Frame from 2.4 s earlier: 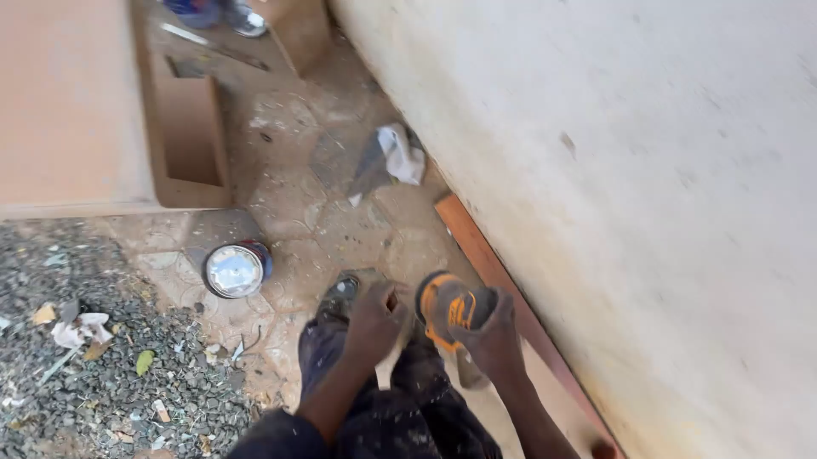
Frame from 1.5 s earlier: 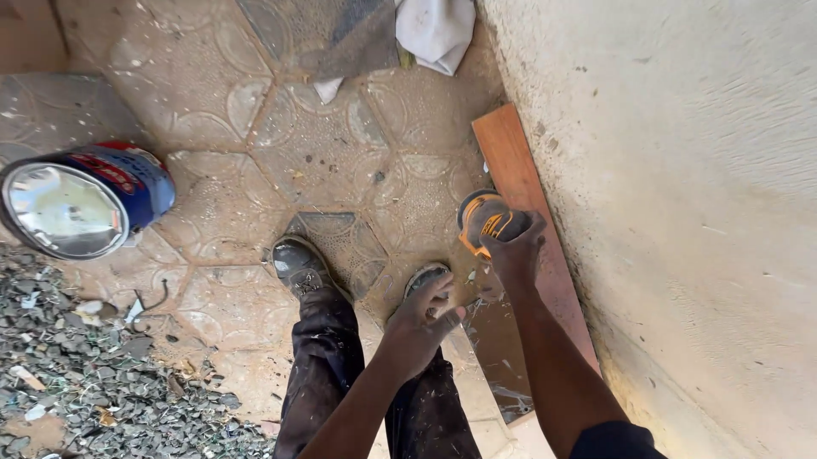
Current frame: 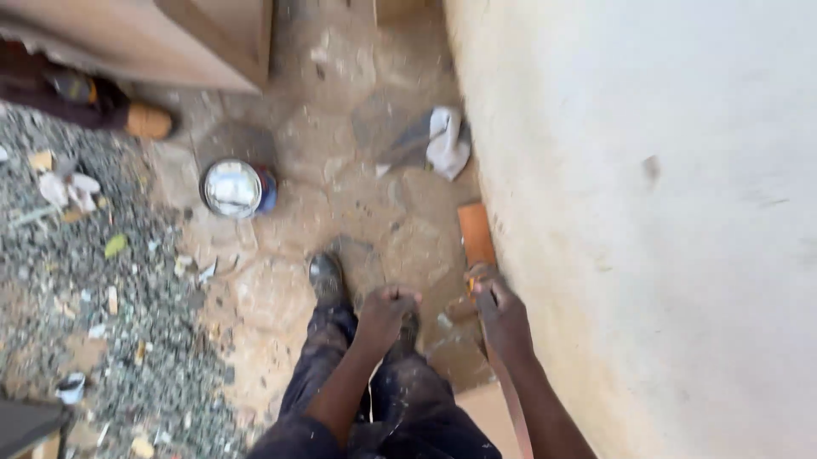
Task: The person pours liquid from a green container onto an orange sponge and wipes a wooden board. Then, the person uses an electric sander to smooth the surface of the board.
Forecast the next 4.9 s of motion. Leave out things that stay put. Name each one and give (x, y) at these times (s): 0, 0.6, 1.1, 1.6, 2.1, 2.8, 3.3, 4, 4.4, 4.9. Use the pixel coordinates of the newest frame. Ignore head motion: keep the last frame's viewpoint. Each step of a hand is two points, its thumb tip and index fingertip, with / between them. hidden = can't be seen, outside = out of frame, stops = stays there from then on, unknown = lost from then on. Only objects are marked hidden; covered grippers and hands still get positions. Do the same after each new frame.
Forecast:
orange sponge pad: hidden hidden outside outside outside outside outside outside (252, 167) (295, 217)
left hand: (412, 301)/(418, 307) (437, 171)/(443, 168) outside outside outside outside outside outside (291, 183)/(280, 99) (311, 258)/(285, 278)
right hand: (478, 278)/(476, 297) (491, 176)/(486, 219) outside outside outside outside outside outside (224, 188)/(236, 95) unknown

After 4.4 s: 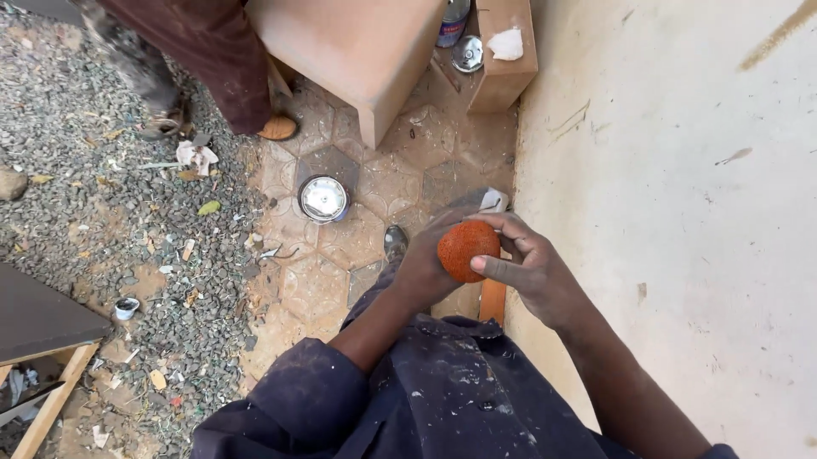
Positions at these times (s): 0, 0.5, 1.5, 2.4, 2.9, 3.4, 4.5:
orange sponge pad: (467, 250) (444, 266) (442, 276) (284, 300) (137, 300) (59, 233) outside
left hand: (489, 265)/(488, 228) (445, 289)/(430, 295) (441, 306)/(437, 268) (263, 323)/(258, 290) (132, 318)/(122, 282) (25, 240)/(31, 224) outside
right hand: (470, 261)/(469, 219) (597, 210)/(560, 200) (445, 292)/(456, 241) (274, 298)/(284, 278) (102, 306)/(113, 278) (47, 230)/(64, 211) outside

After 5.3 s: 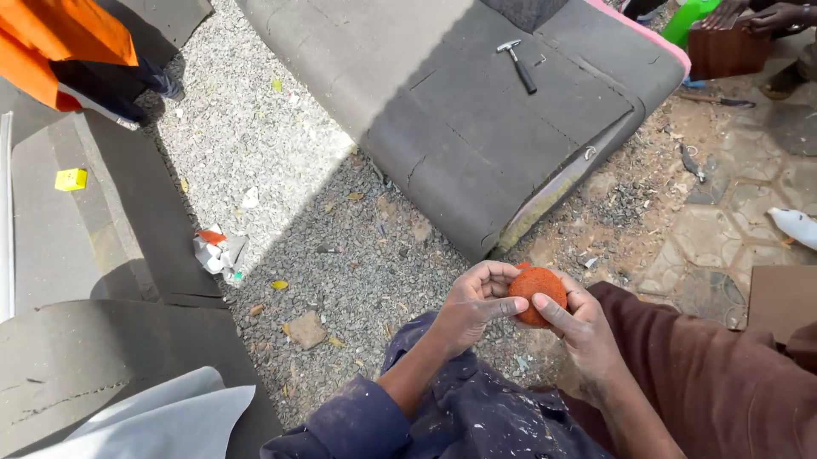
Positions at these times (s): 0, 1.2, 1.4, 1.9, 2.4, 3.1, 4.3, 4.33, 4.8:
orange sponge pad: (536, 296) outside outside outside outside outside outside outside (607, 67)
green plastic container: (689, 18) (689, 18) (689, 18) (689, 18) (689, 18) (697, 12) outside outside (582, 87)
left hand: (525, 304)/(518, 277) outside outside outside outside outside outside outside (628, 66)/(609, 73)
right hand: (536, 297)/(528, 276) outside outside outside outside outside outside outside (599, 76)/(585, 75)

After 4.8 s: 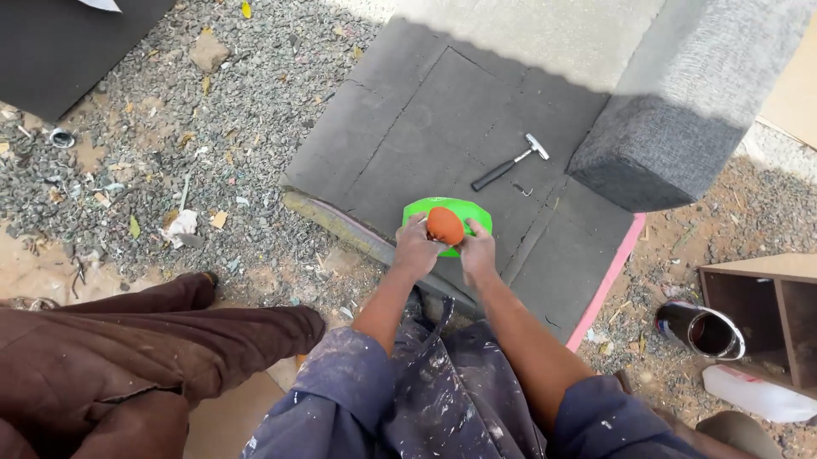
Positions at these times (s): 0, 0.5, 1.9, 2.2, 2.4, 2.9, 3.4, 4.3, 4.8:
orange sponge pad: (444, 226) (442, 235) (455, 220) (424, 190) (412, 195) (433, 200) (431, 181) (403, 195) (410, 204)
green plastic container: (449, 221) (457, 240) (463, 225) (463, 226) (457, 226) (459, 230) (461, 227) (456, 210) (456, 210)
white screw cap: hidden hidden hidden hidden (429, 216) (428, 221) (428, 227) (444, 223) (458, 234)
small translucent inner plug: hidden hidden hidden hidden hidden hidden (440, 203) (424, 207) (431, 218)
left hand: (445, 247)/(443, 231) (435, 251)/(438, 240) (437, 229)/(443, 221) (433, 207)/(419, 208) (418, 217)/(417, 218) (426, 215)/(419, 219) (435, 202)/(434, 210) (424, 208)/(417, 209) (430, 221)/(425, 223)
right hand: (457, 232)/(469, 221) (454, 256)/(464, 253) (455, 237)/(458, 232) (456, 230)/(463, 228) (446, 231)/(461, 225) (442, 236)/(458, 235) (450, 230)/(463, 228) (443, 227)/(444, 208) (451, 219)/(451, 213)

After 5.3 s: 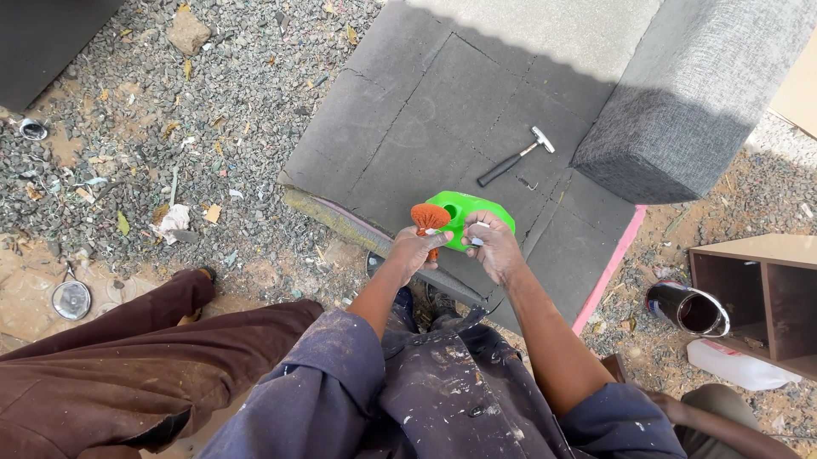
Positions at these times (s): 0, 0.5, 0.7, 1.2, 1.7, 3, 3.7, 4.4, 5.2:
orange sponge pad: (430, 217) (438, 225) (434, 202) (447, 216) (418, 237) (430, 245) (425, 241) (401, 222) (418, 238)
green plastic container: (468, 218) (466, 223) (466, 223) (469, 227) (485, 250) (459, 297) (490, 287) (445, 230) (443, 251)
white screw cap: (477, 236) (504, 215) (491, 219) (484, 220) (449, 223) (466, 243) (455, 240) (458, 231) (494, 190)
left hand: (452, 235)/(438, 236) (442, 240)/(427, 240) (447, 225)/(418, 216) (453, 218)/(437, 202) (427, 235)/(418, 223) (429, 258)/(435, 242) (428, 253)/(434, 231) (392, 235)/(389, 214) (402, 244)/(404, 232)
right hand: (463, 231)/(467, 221) (493, 216)/(496, 206) (488, 227)/(486, 211) (479, 233)/(472, 220) (448, 234)/(445, 230) (461, 265)/(459, 257) (450, 259)/(451, 251) (451, 240)/(448, 233) (484, 189)/(487, 179)

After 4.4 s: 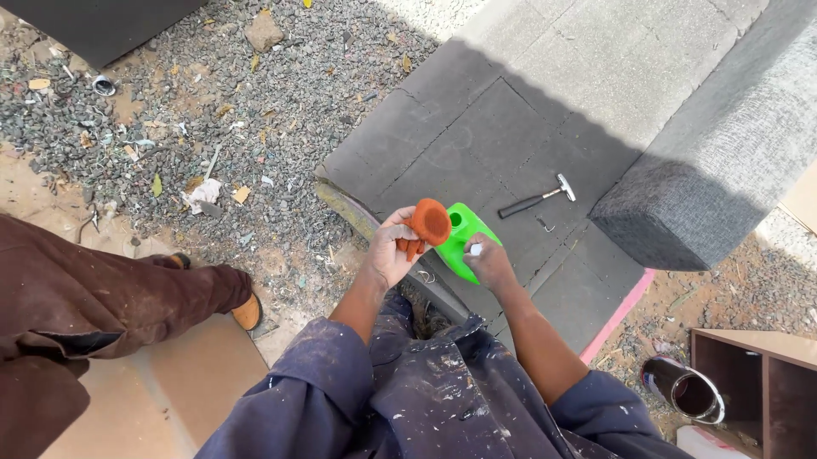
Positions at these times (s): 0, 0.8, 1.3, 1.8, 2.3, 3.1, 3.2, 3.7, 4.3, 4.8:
orange sponge pad: (430, 223) (440, 245) (451, 247) (464, 250) (455, 224) (480, 276) (471, 277) (431, 282) (443, 261) (428, 243)
white screw cap: (475, 250) (520, 214) (459, 198) (477, 174) (487, 195) (534, 244) (496, 281) (524, 275) (500, 252) (488, 223)
small translucent inner plug: hidden hidden hidden hidden hidden hidden hidden hidden (467, 238) (474, 219)
left hand: (419, 233)/(421, 213) (423, 247)/(427, 236) (448, 234)/(443, 239) (455, 232)/(461, 231) (439, 210)/(452, 216) (474, 253)/(460, 267) (480, 270)/(465, 283) (434, 255)/(428, 263) (455, 243)/(456, 241) (442, 224)/(440, 228)
right hand: (467, 257)/(465, 250) (511, 211)/(514, 203) (455, 191)/(456, 184) (471, 174)/(472, 165) (480, 190)/(480, 182) (525, 228)/(527, 228) (482, 262)/(487, 264) (521, 264)/(513, 246) (490, 238)/(487, 225) (474, 216)/(479, 210)

